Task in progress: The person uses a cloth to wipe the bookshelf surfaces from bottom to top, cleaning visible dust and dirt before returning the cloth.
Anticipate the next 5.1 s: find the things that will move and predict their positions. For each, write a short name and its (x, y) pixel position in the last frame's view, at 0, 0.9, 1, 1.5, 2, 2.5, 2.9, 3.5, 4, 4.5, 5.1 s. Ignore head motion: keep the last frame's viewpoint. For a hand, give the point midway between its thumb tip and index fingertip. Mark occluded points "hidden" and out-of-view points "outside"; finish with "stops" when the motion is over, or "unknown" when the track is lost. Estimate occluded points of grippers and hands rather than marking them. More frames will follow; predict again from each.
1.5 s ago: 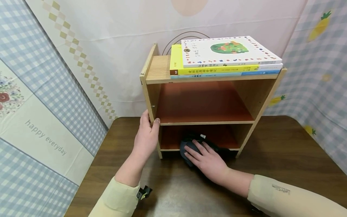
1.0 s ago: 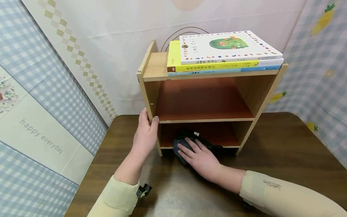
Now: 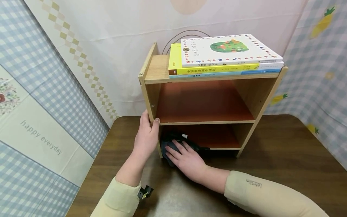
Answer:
dark gray cleaning cloth: (175, 148) (174, 148) (174, 148) (174, 148) (174, 152) (169, 158) (166, 157) (166, 159) (166, 160) (165, 161) (168, 167)
right hand: (174, 157) (172, 156) (172, 156) (173, 156) (173, 160) (168, 168) (165, 164) (163, 163) (163, 165) (165, 168) (167, 169)

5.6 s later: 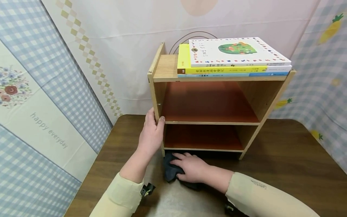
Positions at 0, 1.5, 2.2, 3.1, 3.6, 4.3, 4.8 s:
dark gray cleaning cloth: (175, 167) (183, 172) (207, 150) (217, 139) (224, 139) (240, 137) (239, 138)
right hand: (175, 169) (187, 173) (210, 151) (227, 139) (233, 136) (236, 141) (234, 140)

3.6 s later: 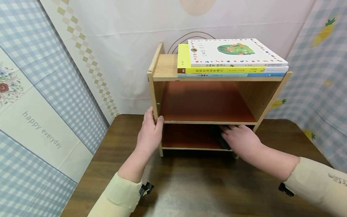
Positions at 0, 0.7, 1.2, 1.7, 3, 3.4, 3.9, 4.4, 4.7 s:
dark gray cleaning cloth: (221, 138) (238, 137) (237, 137) (227, 138) (222, 138) (222, 138) (220, 139) (217, 138) (212, 139)
left hand: (160, 110) (160, 110) (159, 110) (160, 110) (160, 110) (160, 111) (158, 104) (152, 84) (152, 72)
right hand: (230, 135) (233, 140) (232, 140) (228, 141) (214, 146) (209, 147) (207, 146) (203, 146) (199, 146)

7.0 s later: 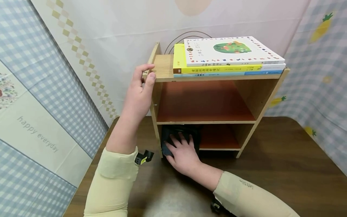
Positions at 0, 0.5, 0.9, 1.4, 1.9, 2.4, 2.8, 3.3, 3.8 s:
dark gray cleaning cloth: (179, 139) (179, 136) (176, 135) (171, 133) (166, 135) (164, 137) (167, 138) (171, 140) (172, 141)
right hand: (167, 149) (170, 145) (171, 137) (168, 131) (162, 131) (165, 138) (169, 140) (170, 145) (167, 148)

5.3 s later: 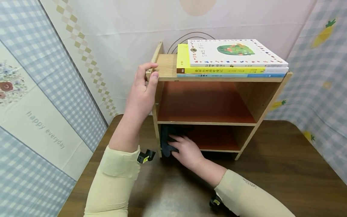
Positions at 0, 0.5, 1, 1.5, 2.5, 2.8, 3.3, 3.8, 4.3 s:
dark gray cleaning cloth: (170, 139) (175, 141) (190, 144) (206, 148) (236, 165) (247, 162) (263, 158) (273, 151) (282, 145)
right hand: (171, 147) (178, 148) (193, 152) (208, 157) (239, 178) (249, 176) (264, 171) (275, 163) (282, 159)

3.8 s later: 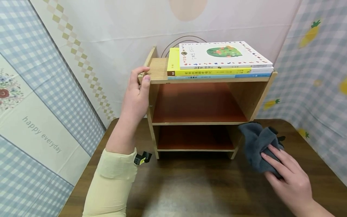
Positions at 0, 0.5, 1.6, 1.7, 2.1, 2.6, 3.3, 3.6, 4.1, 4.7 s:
dark gray cleaning cloth: (262, 148) (271, 142) (252, 132) (252, 132) (249, 136) (242, 143) (241, 146) (240, 146) (242, 147) (250, 146)
right hand: (265, 160) (271, 155) (250, 141) (249, 141) (247, 144) (242, 152) (241, 154) (240, 155) (243, 156) (250, 156)

